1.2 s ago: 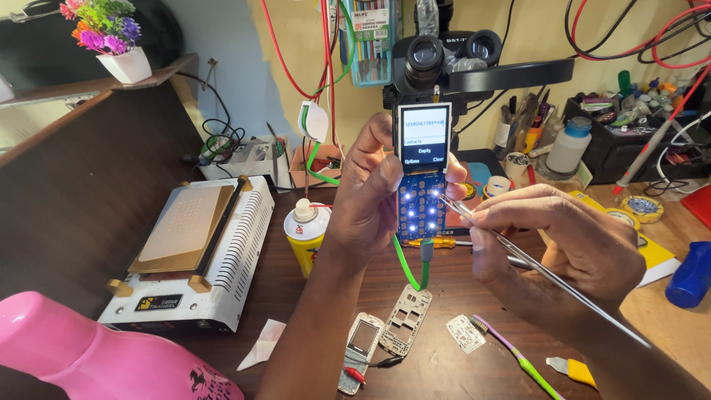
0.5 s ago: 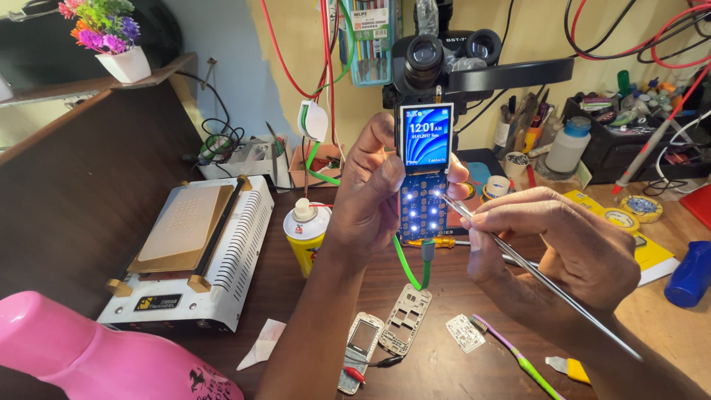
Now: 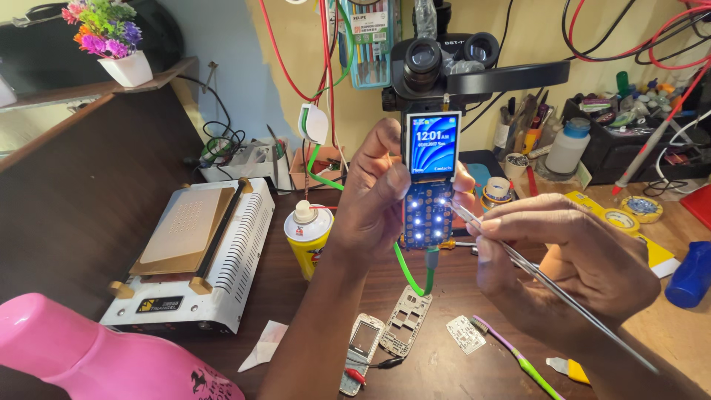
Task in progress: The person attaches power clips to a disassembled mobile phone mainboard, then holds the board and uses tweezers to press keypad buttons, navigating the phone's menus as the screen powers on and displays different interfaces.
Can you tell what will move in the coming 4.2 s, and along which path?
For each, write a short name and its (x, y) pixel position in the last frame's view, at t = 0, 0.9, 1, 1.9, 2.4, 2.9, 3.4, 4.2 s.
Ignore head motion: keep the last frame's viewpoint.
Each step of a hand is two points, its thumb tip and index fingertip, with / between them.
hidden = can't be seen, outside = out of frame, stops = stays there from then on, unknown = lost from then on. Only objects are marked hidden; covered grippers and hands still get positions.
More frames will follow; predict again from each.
long metal tweezers: (551, 286) (536, 282) (536, 283) (542, 281) (544, 285) (552, 293) (555, 299) (552, 299)
right hand: (482, 231)/(499, 219) (469, 234)/(484, 217) (468, 234)/(483, 217) (475, 232)/(490, 222) (478, 235)/(494, 223) (483, 235)/(500, 227) stops

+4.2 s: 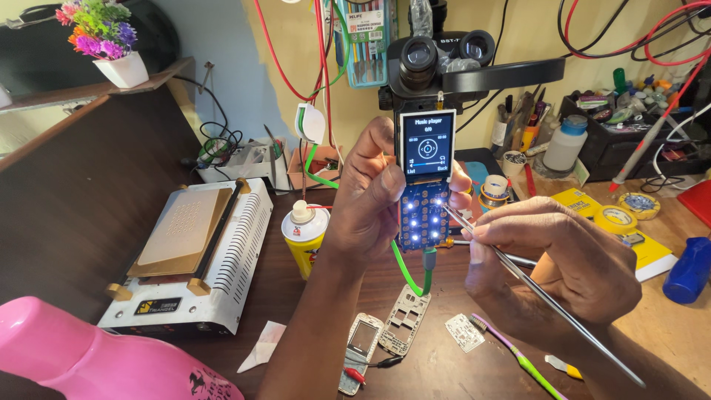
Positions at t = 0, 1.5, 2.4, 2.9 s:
blue phone mainboard with screen: (427, 180) (425, 182) (440, 190) (446, 192)
long metal tweezers: (541, 293) (535, 298) (523, 295) (521, 292)
left hand: (396, 170)/(397, 161) (396, 171)/(397, 160) (410, 181)/(408, 165) (416, 185)/(414, 169)
right hand: (478, 232)/(493, 227) (476, 236)/(493, 231) (462, 244)/(480, 234) (457, 244)/(473, 233)

